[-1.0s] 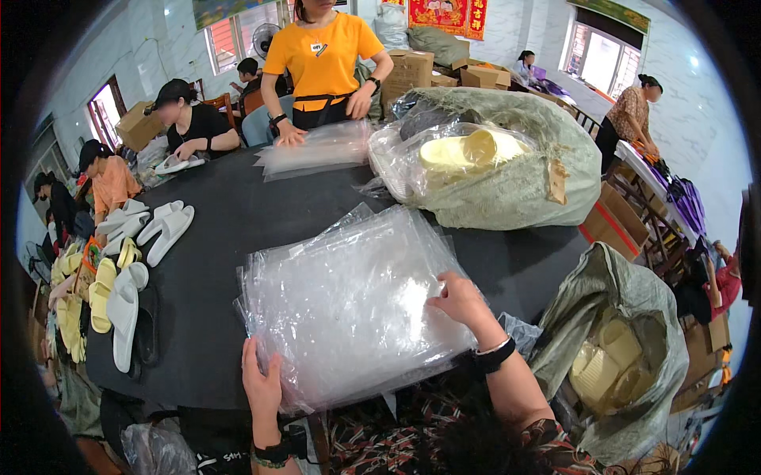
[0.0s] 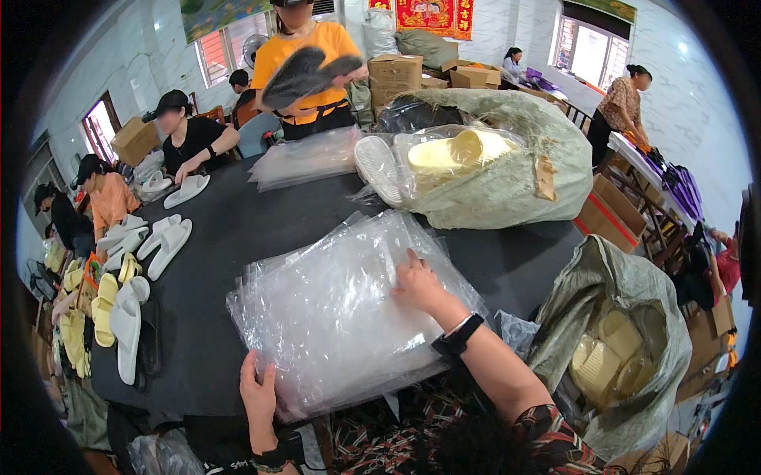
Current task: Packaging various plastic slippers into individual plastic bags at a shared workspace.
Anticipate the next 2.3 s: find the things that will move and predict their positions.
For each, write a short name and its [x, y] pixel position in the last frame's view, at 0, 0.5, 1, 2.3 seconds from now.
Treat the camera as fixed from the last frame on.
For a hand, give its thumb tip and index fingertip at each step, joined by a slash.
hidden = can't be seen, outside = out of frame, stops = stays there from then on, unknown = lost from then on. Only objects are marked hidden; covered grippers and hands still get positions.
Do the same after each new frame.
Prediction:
stack of clear plastic bags: [351, 315] [355, 312] [354, 314] [385, 307]
left hand: [269, 369]/[254, 352] [273, 365]/[258, 348] [271, 360]/[256, 351] [328, 350]/[316, 320]
right hand: [401, 286]/[403, 272] [433, 285]/[437, 272] [429, 300]/[447, 260] [630, 357]/[647, 362]

